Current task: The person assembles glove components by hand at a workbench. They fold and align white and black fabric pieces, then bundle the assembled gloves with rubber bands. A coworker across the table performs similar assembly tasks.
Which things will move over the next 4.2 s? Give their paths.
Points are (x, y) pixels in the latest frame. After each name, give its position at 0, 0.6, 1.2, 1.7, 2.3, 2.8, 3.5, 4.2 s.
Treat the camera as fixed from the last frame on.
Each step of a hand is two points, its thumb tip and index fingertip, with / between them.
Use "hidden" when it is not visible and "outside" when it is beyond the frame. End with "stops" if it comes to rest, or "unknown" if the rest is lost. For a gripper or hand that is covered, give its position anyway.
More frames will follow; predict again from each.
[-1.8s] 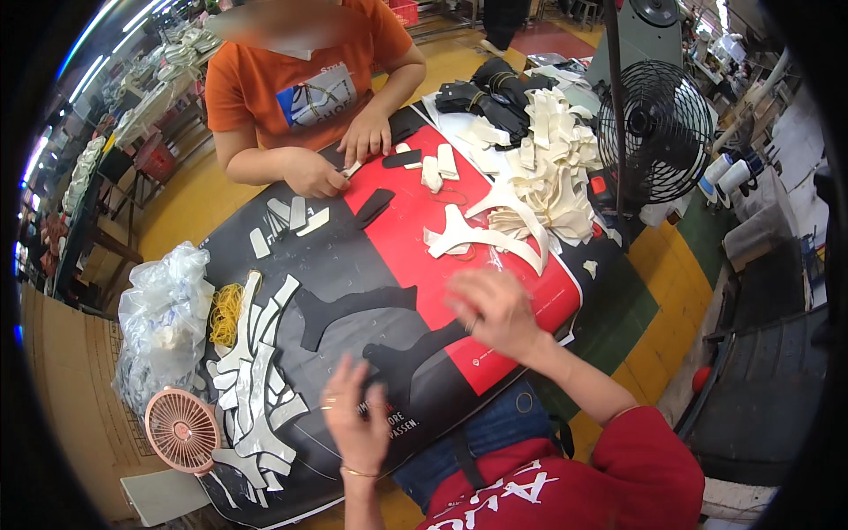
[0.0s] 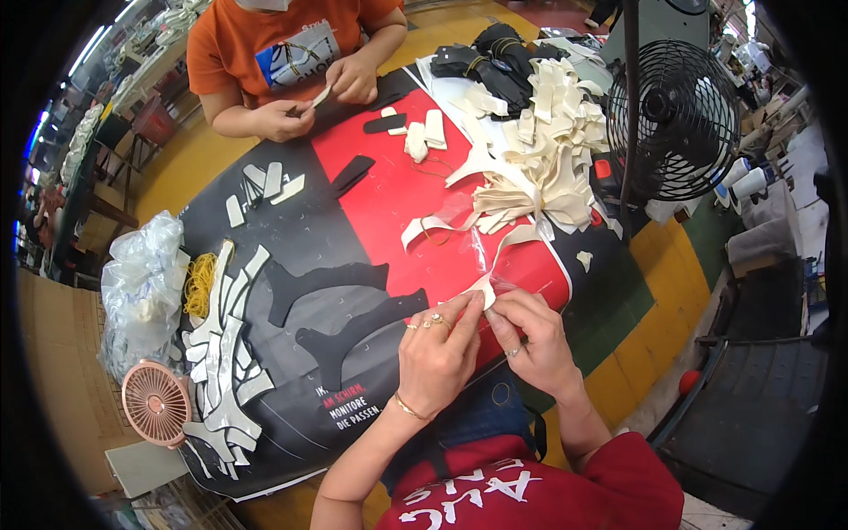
white Y-shaped fabric piece: (484, 289) (489, 290) (499, 296) (511, 301) (504, 295) (480, 200) stops
white Y-shaped fabric piece: (477, 162) (477, 162) (477, 162) (477, 162) (477, 162) (477, 162) (484, 161) (486, 286)
left hand: (469, 326)/(478, 292) (484, 332)/(489, 300) (490, 327)/(490, 304) (487, 317)/(488, 308) (467, 304)/(469, 296) (419, 238)/(417, 218) (440, 166)/(454, 172) (459, 283)/(459, 267)
right hand: (489, 317)/(489, 307) (502, 323)/(500, 312) (504, 320)/(503, 312) (502, 319)/(503, 312) (502, 319)/(506, 311) (530, 205)/(543, 178) (535, 147)/(534, 136) (517, 295)/(525, 285)

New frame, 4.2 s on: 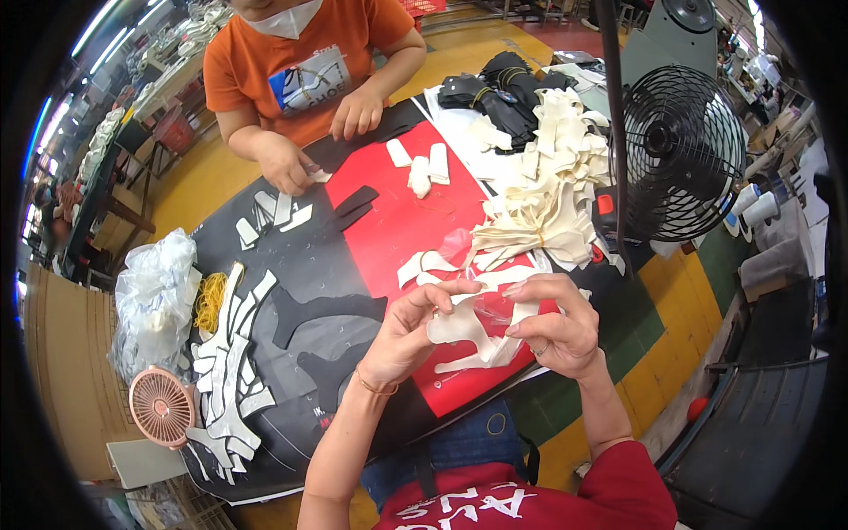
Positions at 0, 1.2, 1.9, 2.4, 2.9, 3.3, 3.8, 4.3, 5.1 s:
white Y-shaped fabric piece: (470, 329) (468, 297) (561, 285) (524, 283) (526, 283) (520, 280) (512, 280) (462, 261) (501, 287)
left hand: (449, 322)/(450, 306) (452, 284)/(453, 295) (425, 254)/(419, 235) (521, 316)/(517, 295) (510, 308)/(512, 301) (511, 308)/(514, 298) (503, 302)/(503, 290) (445, 266)/(447, 265) (432, 262)/(439, 262)
right hand: (506, 335)/(513, 326) (471, 329)/(481, 287) (589, 273)/(565, 251) (535, 296)/(528, 265) (529, 301)/(530, 266) (528, 305)/(534, 265) (521, 303)/(530, 262) (546, 276)/(554, 252) (515, 293)/(516, 294)

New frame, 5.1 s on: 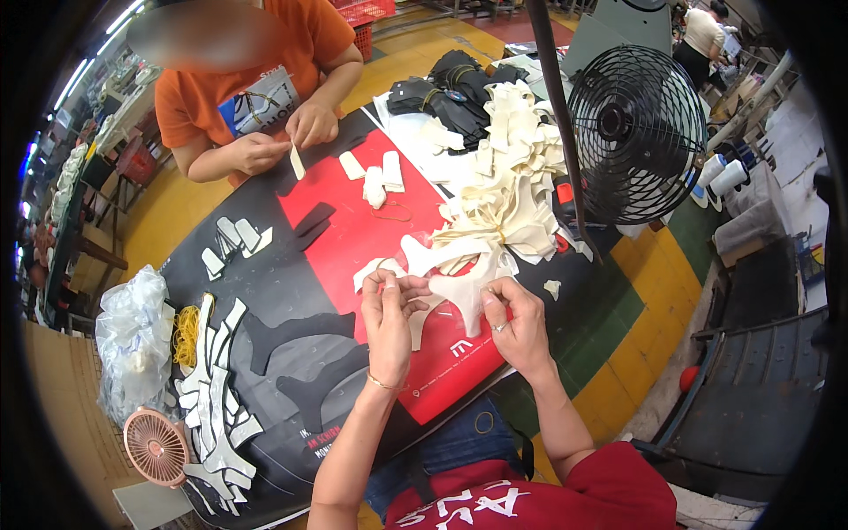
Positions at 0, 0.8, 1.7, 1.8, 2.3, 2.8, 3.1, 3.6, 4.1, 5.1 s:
white Y-shaped fabric piece: (468, 289) (334, 345) (334, 323) (346, 325) (428, 331) (445, 337) (515, 334) (596, 362) (410, 401) (383, 398)
left hand: (394, 273)/(401, 271) (306, 315)/(311, 316) (314, 308)/(328, 305) (332, 312)/(345, 303) (418, 349)/(423, 306) (428, 351)/(433, 313) (429, 324)/(426, 294) (459, 309)/(456, 287) (400, 402)/(401, 392) (393, 393)/(363, 371)
right hand: (481, 294)/(483, 294) (379, 371)/(380, 368) (500, 220)/(513, 203) (485, 236)/(504, 228) (439, 348)/(439, 339) (463, 343)/(457, 339) (565, 314)/(539, 314) (639, 316)/(617, 331) (428, 356)/(422, 359) (418, 401)/(411, 388)

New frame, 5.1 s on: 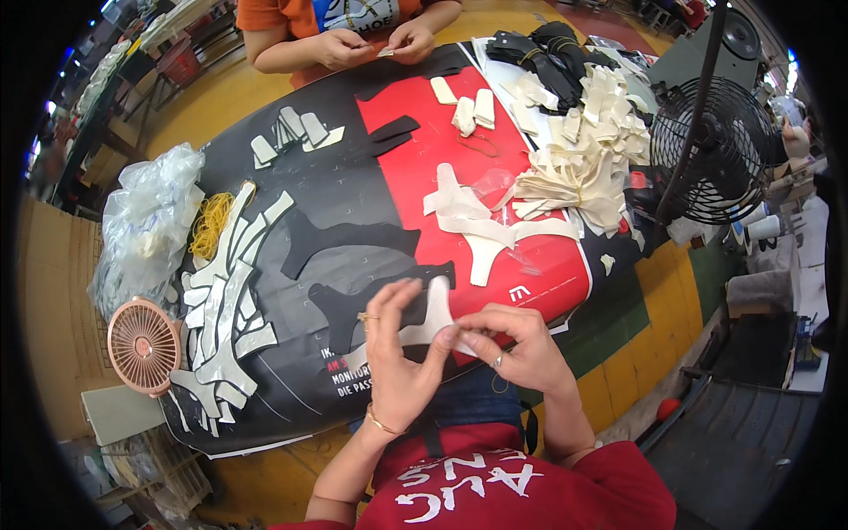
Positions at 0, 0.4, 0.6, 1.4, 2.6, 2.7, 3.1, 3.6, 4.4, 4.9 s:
white Y-shaped fabric piece: (485, 244) (485, 244) (485, 244) (501, 236) (513, 250) (512, 250) (513, 250) (513, 249) (504, 246) (502, 249)
white Y-shaped fabric piece: (439, 326) (553, 258) (563, 243) (572, 232) stops
curled white fabric piece: (453, 199) (455, 195) (469, 195) (434, 187) stops
left hand: (447, 324)/(421, 293) (463, 233)/(467, 213) (468, 198)/(466, 190) (470, 224)/(462, 217) (497, 257)/(502, 242) (497, 257)/(502, 242) (500, 258)/(504, 243) (500, 257)/(504, 241) (489, 244)/(489, 222) (489, 258)/(498, 243)
right hand: (468, 338)/(462, 323) (574, 266)/(573, 256) (575, 243)/(586, 224) (486, 252)/(501, 218) (512, 259)/(517, 249) (513, 258)/(517, 248) (518, 259)/(519, 248) (520, 256)/(521, 249) (517, 253)/(517, 246) (509, 259)/(507, 245)

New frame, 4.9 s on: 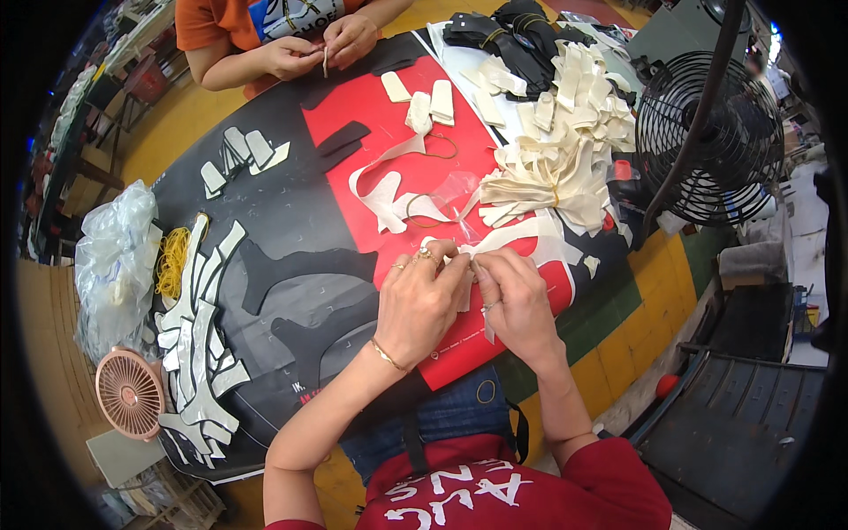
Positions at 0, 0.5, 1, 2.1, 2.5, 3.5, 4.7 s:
white Y-shaped fabric piece: (469, 265) (468, 264) (468, 262) (468, 260) (471, 263) (468, 273) (491, 252)
white Y-shaped fabric piece: (550, 238) (550, 238) (550, 238) (550, 238) (550, 238) (550, 238) (526, 238)
left hand: (457, 274)/(464, 258) (456, 272)/(463, 257) (458, 270)/(458, 256) (459, 267)/(458, 254) (464, 274)/(467, 260) (458, 269)/(464, 253) (412, 213)/(409, 206)
right hand: (479, 274)/(476, 258) (477, 271)/(477, 260) (472, 270)/(474, 260) (475, 269)/(476, 260) (473, 273)/(478, 264) (469, 275)/(474, 267) (521, 233)/(510, 241)

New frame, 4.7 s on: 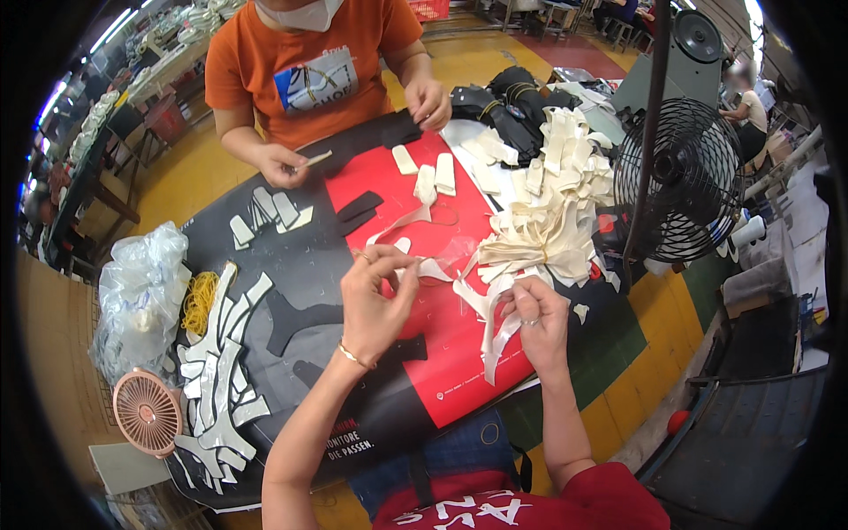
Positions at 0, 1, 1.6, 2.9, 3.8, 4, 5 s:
white Y-shaped fabric piece: (488, 305) (463, 298) (496, 275) (459, 238) hidden hidden (449, 284)
white Y-shaped fabric piece: (519, 291) (529, 288) (530, 269) (588, 381) (601, 317) (592, 308) (465, 392)
left hand: (420, 273)/(418, 267) (438, 268)/(436, 273) (467, 244)/(460, 251) (443, 194)/(436, 196) (476, 278)/(472, 199) (511, 324)/(475, 223) (452, 417)/(450, 374)
right hand: (513, 288)/(505, 295) (481, 293)/(481, 304) (514, 306)/(496, 293) (589, 394)/(591, 390) (621, 334)/(608, 337) (612, 327)/(597, 329) (469, 395)/(466, 393)

